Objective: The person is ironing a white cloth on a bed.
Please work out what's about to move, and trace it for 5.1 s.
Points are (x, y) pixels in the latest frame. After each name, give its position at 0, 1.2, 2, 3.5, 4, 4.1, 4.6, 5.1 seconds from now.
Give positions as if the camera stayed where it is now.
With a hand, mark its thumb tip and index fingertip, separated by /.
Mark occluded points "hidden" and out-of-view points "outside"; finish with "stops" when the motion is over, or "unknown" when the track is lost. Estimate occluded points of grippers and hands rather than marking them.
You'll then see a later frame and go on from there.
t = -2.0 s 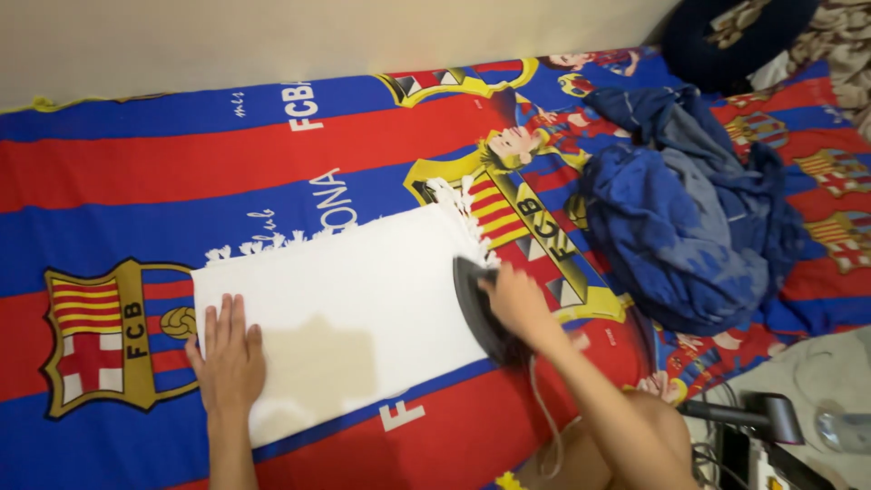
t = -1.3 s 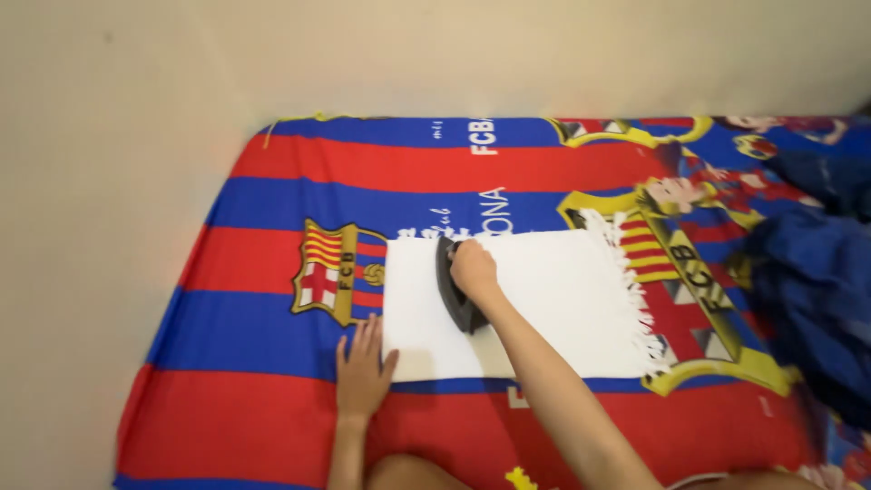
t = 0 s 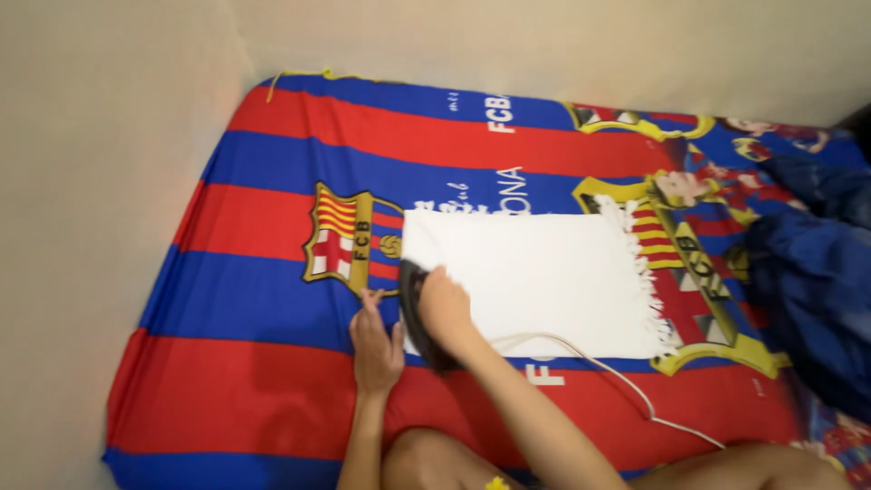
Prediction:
white fringed cloth: (531, 283) (535, 267) (620, 367) (556, 286) (544, 295) stops
black clothes iron: (426, 316) (757, 341) (757, 341) (757, 341) (725, 344) (725, 339) (539, 321) (532, 243)
left hand: (399, 322)/(365, 290) (408, 316)/(420, 293) (499, 329)/(494, 324) (476, 358)/(507, 329) (474, 321)/(452, 327) (474, 321)/(456, 331) (489, 364)/(476, 365) (482, 366)/(471, 364)
right hand: (422, 279)/(439, 279) (618, 318)/(604, 299) (712, 318)/(684, 312) (609, 368)/(600, 344) (714, 308)/(745, 318) (706, 305)/(731, 314) (520, 320)/(543, 306) (512, 221)/(539, 224)

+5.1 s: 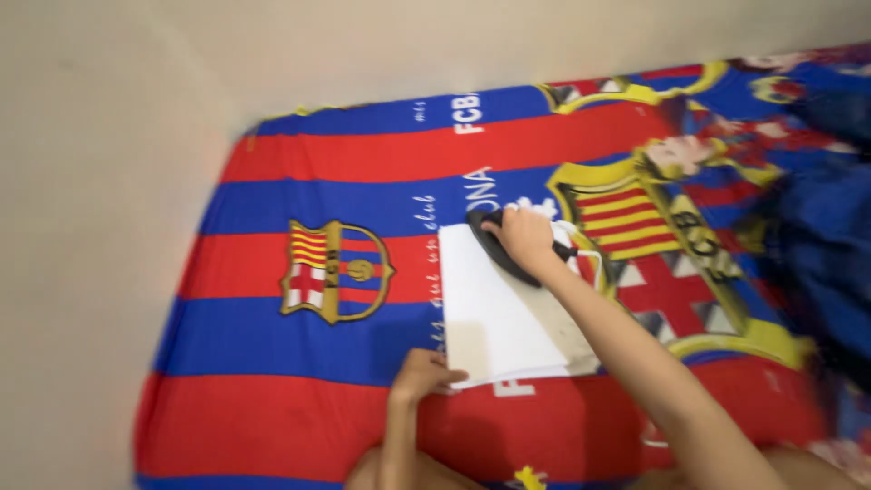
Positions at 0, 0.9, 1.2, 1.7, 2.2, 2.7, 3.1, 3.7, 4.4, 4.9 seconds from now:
white fringed cloth: (510, 306) (448, 274) (468, 288) (486, 313) stops
black clothes iron: (510, 248) (758, 320) (759, 321) (565, 328) (473, 289) (483, 353) (529, 259) (541, 321) (478, 332) (522, 348)
left hand: (465, 376)/(456, 374) (426, 261)/(427, 233) (537, 292)/(504, 247) (453, 363)/(402, 343) (446, 375)/(421, 367) (445, 379)/(421, 369) (437, 378)/(411, 367) (470, 266)/(467, 246) (488, 274)/(472, 244) (455, 289)/(444, 260)
right hand: (487, 227)/(517, 227) (742, 279)/(778, 296) (744, 279)/(780, 295) (540, 328)/(565, 309) (446, 285)/(477, 271) (459, 355)/(486, 335) (496, 236)/(528, 237) (518, 317)/(542, 298) (446, 346)/(474, 333) (517, 330)/(538, 329)

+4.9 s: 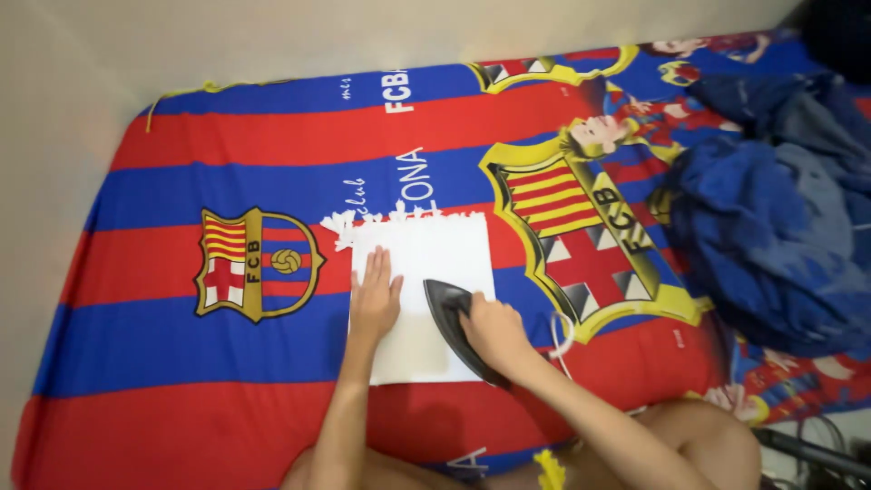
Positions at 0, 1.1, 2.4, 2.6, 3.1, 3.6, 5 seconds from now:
white fringed cloth: (422, 299) (422, 299) (422, 299) (422, 299) (432, 307) (447, 309) (440, 315)
black clothes iron: (465, 331) (476, 283) (629, 277) (650, 285) (650, 285) (650, 285) (561, 300)
left hand: (399, 276)/(387, 248) (396, 294)/(377, 266) (434, 389)/(438, 314) (353, 365)/(383, 314) (381, 370)/(391, 344) (391, 309)/(384, 298) (429, 303)/(414, 272)
right hand: (460, 313)/(481, 311) (472, 241)/(491, 249) (605, 252)/(637, 237) (517, 350)/(507, 300) (489, 363)/(467, 340) (504, 283)/(507, 276) (554, 253)/(576, 276)

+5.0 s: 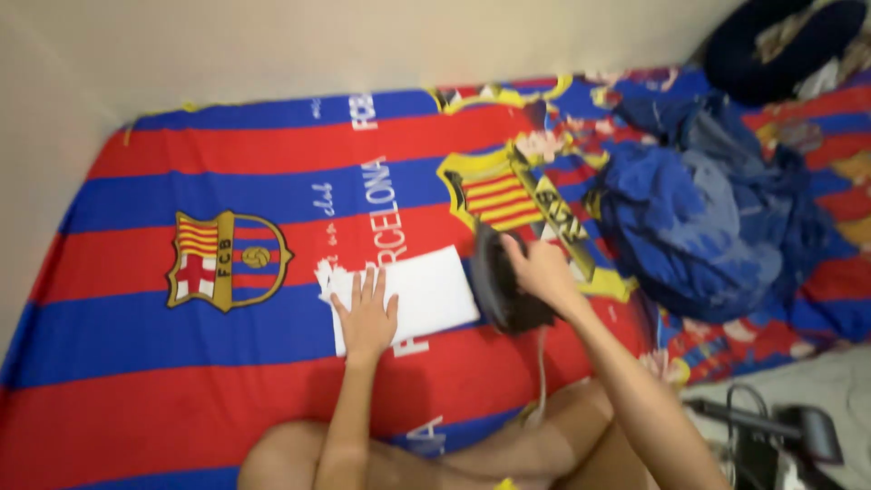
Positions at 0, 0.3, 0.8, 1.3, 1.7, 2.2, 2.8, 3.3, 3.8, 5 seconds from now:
white fringed cloth: (406, 299) (406, 299) (406, 299) (406, 299) (406, 299) (406, 299) (406, 299) (406, 299) (393, 294) (468, 284)
black clothes iron: (508, 279) (462, 271) (444, 272) (416, 279) (399, 280) (383, 291) (400, 307) (535, 283) (609, 272) (591, 297)
left hand: (393, 299)/(378, 271) (393, 296)/(379, 270) (381, 294)/(371, 271) (380, 297)/(370, 273) (380, 299)/(370, 275) (356, 296)/(330, 266) (362, 296)/(336, 270) (397, 298)/(349, 268) (446, 278)/(419, 265) (466, 292)/(435, 262)
right hand: (502, 243)/(523, 266) (452, 236)/(475, 258) (431, 239)/(450, 263) (407, 243)/(426, 272) (401, 246)/(419, 279) (384, 259)/(409, 290) (400, 277)/(431, 298) (530, 251)/(556, 271) (601, 239)/(619, 263) (587, 266)/(605, 289)

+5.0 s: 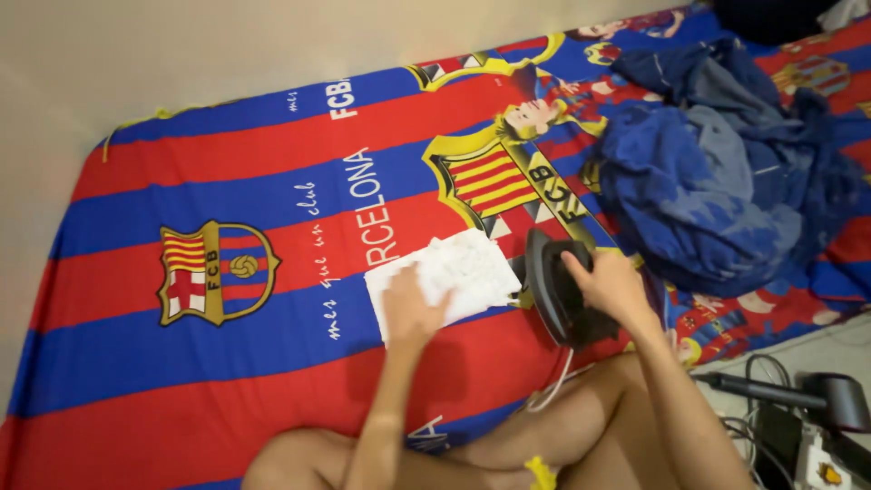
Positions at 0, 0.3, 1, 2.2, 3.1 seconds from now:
black clothes iron: (565, 290) (587, 301) (467, 262) (411, 298) (486, 274)
left hand: (444, 289)/(411, 261) (482, 241)/(456, 217) (404, 296)/(385, 270) (382, 290)/(376, 282) (393, 283)/(356, 280)
right hand: (563, 257)/(584, 277) (578, 273)/(595, 282) (447, 239)/(468, 253) (396, 269)/(423, 291) (471, 241)/(498, 260)

